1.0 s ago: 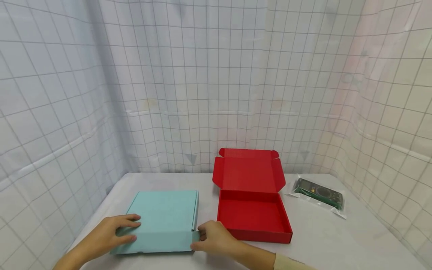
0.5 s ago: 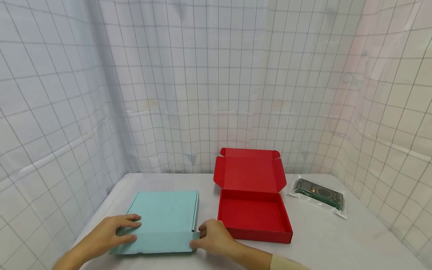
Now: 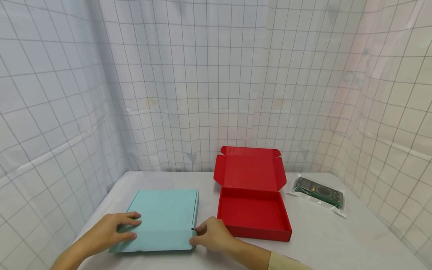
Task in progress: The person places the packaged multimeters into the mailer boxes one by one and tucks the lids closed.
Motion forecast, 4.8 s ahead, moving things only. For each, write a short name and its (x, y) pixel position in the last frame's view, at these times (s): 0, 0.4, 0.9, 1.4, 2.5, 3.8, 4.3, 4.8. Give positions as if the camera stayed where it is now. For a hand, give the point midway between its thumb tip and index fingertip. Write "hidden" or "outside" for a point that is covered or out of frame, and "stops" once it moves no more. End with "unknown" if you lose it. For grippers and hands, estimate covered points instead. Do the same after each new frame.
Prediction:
left hand: (134, 230) (134, 230) (133, 230) (133, 232) (126, 230) stops
right hand: (185, 237) (186, 236) (186, 235) (183, 237) (179, 229) stops

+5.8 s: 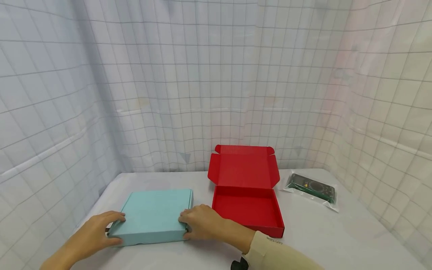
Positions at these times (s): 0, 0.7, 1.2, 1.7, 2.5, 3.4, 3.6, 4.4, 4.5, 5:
left hand: (120, 232) (125, 218) (139, 210) (159, 201) (179, 200) (197, 197) (200, 199) (211, 210) stops
right hand: (174, 229) (175, 216) (190, 201) (206, 191) (231, 177) (267, 167) (275, 165) (296, 172) (298, 173) (307, 183)

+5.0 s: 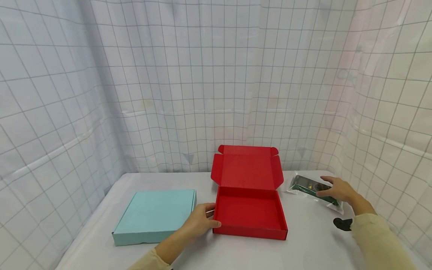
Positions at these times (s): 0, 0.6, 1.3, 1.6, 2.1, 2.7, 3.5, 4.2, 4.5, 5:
multimeter in plastic bag: (315, 191) (315, 189) (314, 190) (315, 191) (320, 189) (324, 181) (321, 171) (312, 166) (304, 166) (287, 171)
right hand: (311, 185) (310, 189) (309, 190) (309, 190) (315, 188) (319, 181) (317, 173) (308, 167) (299, 167) (282, 174)

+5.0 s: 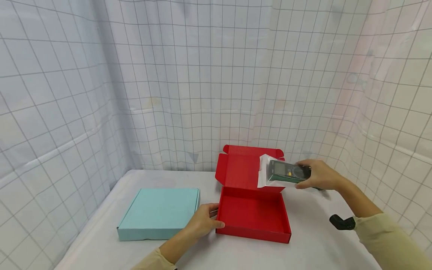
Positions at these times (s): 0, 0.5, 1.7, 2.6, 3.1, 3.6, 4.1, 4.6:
multimeter in plastic bag: (293, 174) (280, 181) (260, 202) (255, 205) (252, 207) (251, 209) (252, 212) (253, 213)
right hand: (287, 176) (275, 183) (255, 202) (248, 206) (244, 207) (245, 209) (246, 212) (248, 214)

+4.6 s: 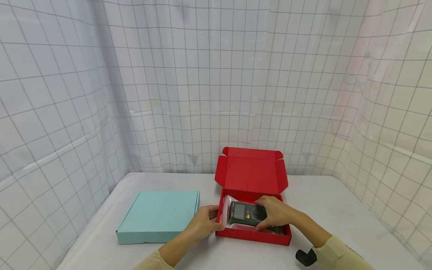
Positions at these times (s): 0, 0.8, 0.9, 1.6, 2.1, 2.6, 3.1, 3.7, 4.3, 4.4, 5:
left hand: (217, 215) (217, 213) (216, 212) (211, 188) (204, 171) (204, 160) (208, 161) (214, 167) (218, 166) stops
right hand: (248, 215) (248, 210) (248, 209) (253, 194) (266, 176) (275, 166) (279, 166) (273, 171) stops

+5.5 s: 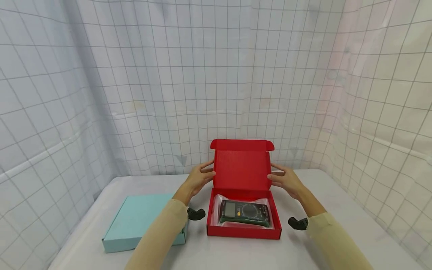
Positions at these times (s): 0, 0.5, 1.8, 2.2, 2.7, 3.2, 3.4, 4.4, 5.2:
red mailer box: (243, 197) (243, 196) (243, 196) (244, 198) (244, 201) (244, 207) (244, 207) (244, 211) (244, 214)
left hand: (208, 166) (208, 169) (209, 177) (209, 182) (209, 186) (209, 190) (210, 191) (203, 183) (205, 193)
right hand: (262, 169) (260, 174) (259, 179) (259, 185) (259, 188) (261, 194) (262, 195) (273, 186) (270, 196)

